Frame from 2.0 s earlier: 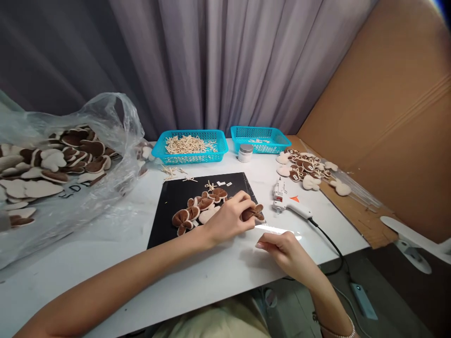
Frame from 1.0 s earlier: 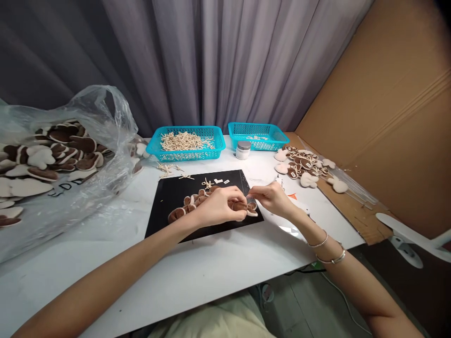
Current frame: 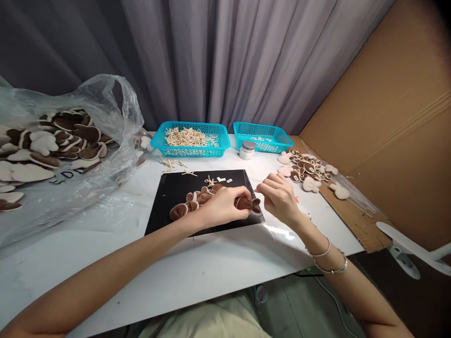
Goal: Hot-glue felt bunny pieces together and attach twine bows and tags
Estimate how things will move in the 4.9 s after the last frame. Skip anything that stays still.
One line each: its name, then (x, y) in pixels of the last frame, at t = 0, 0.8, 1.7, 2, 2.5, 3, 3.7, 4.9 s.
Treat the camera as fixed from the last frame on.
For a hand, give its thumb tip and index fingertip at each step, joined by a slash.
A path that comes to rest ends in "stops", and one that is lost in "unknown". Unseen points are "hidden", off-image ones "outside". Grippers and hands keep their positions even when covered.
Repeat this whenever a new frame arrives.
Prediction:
brown and cream felt bunny: (247, 204) (248, 201) (245, 196) (242, 196) (247, 196) (243, 194) (231, 177) (249, 181)
left hand: (248, 212)/(251, 207) (251, 208)/(249, 199) (253, 187)/(243, 199) (248, 188)/(244, 196) (252, 197)/(249, 197) (250, 197)/(246, 198) (235, 175)/(230, 176) (254, 173)/(256, 178)
right hand: (265, 189)/(259, 199) (252, 188)/(253, 197) (259, 206)/(252, 209) (253, 204)/(247, 207) (261, 193)/(255, 202) (254, 191)/(254, 201) (241, 178)/(243, 184) (250, 161)/(241, 158)

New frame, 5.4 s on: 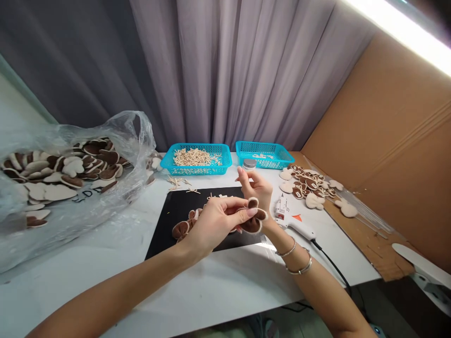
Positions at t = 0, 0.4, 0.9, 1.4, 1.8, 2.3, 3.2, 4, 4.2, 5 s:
brown and cream felt bunny: (252, 219) (237, 226) (207, 235) (205, 260) (208, 241) (204, 241) (203, 240) (205, 241) (207, 248) (204, 246)
left hand: (264, 216)/(269, 222) (224, 229)/(240, 221) (196, 243)/(205, 239) (206, 244)/(214, 251) (212, 243)/(213, 235) (207, 239)/(206, 230) (208, 238)/(203, 230) (208, 238)/(207, 230) (211, 245)/(209, 236) (211, 243)/(215, 249)
right hand: (238, 170)/(237, 184) (242, 188)/(241, 181) (223, 238)/(209, 239) (223, 240)/(209, 253) (220, 231)/(216, 228) (217, 239)/(206, 235) (217, 236)/(204, 240) (215, 233)/(211, 223) (211, 237)/(209, 235) (212, 238)/(215, 232)

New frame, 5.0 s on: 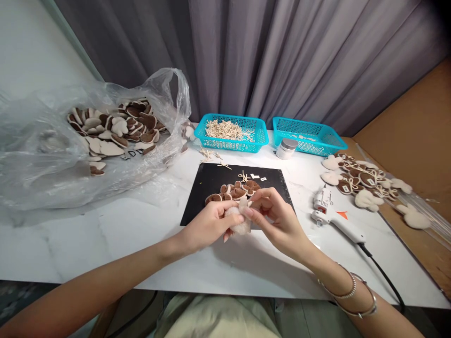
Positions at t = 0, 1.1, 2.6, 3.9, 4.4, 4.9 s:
brown and cream felt bunny: (240, 218) (247, 215) (244, 211) (254, 225) (248, 215) (247, 220)
left hand: (246, 216)/(248, 222) (250, 214)/(252, 203) (244, 203)/(255, 214) (257, 228)/(255, 241) (244, 215)/(240, 205) (250, 227)/(258, 212)
right hand: (249, 212)/(253, 206) (252, 216)/(256, 216) (256, 212)/(260, 215) (254, 215)/(258, 223) (254, 209)/(254, 214) (341, 225)/(337, 211)

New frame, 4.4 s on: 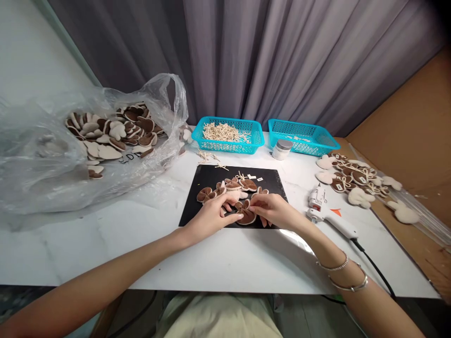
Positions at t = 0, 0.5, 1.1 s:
white and orange hot glue gun: (326, 213) (327, 214) (322, 243)
left hand: (241, 214)/(238, 205) (247, 226)/(254, 212) (252, 231)/(250, 215)
right hand: (251, 208)/(252, 213) (336, 222)/(332, 209) (315, 250)/(305, 249)

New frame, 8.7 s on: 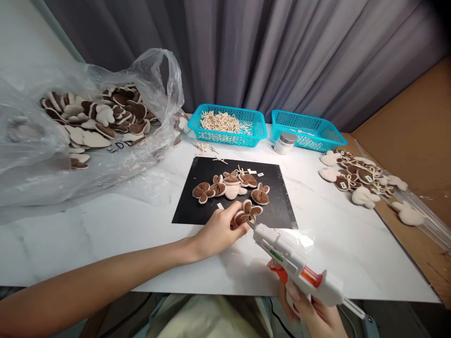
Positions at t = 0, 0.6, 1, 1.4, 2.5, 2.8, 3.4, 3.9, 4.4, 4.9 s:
white and orange hot glue gun: (296, 266) (293, 261) (297, 257) (295, 255) (298, 255) (302, 255) (300, 253) (299, 252) stops
left hand: (246, 225)/(240, 224) (249, 222)/(243, 222) (255, 220)/(248, 217) (256, 219)/(251, 215) (249, 211)/(250, 218) (249, 210)/(249, 217) (249, 211)/(250, 217) (249, 211)/(250, 217) (246, 214)/(251, 215) (250, 212)/(252, 214)
right hand: (287, 283)/(271, 278) (284, 277)/(271, 285) (290, 271)/(273, 265) (290, 268)/(276, 261) (291, 270)/(276, 264) (292, 272)/(277, 263) (291, 271)/(277, 258) (291, 267)/(275, 260) (291, 264)/(277, 262) (291, 262)/(278, 269)

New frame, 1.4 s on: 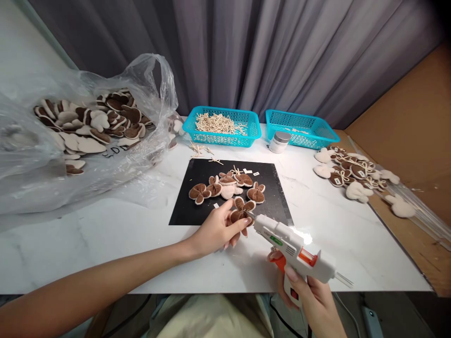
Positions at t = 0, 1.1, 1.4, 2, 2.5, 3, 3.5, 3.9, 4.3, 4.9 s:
left hand: (251, 218)/(246, 214) (244, 210)/(246, 217) (244, 210)/(244, 217) (244, 211)/(245, 216) (244, 210)/(246, 216) (241, 214)/(246, 214) (244, 212)/(248, 213) (244, 210)/(245, 216) (244, 211)/(246, 215) (243, 218)/(249, 214)

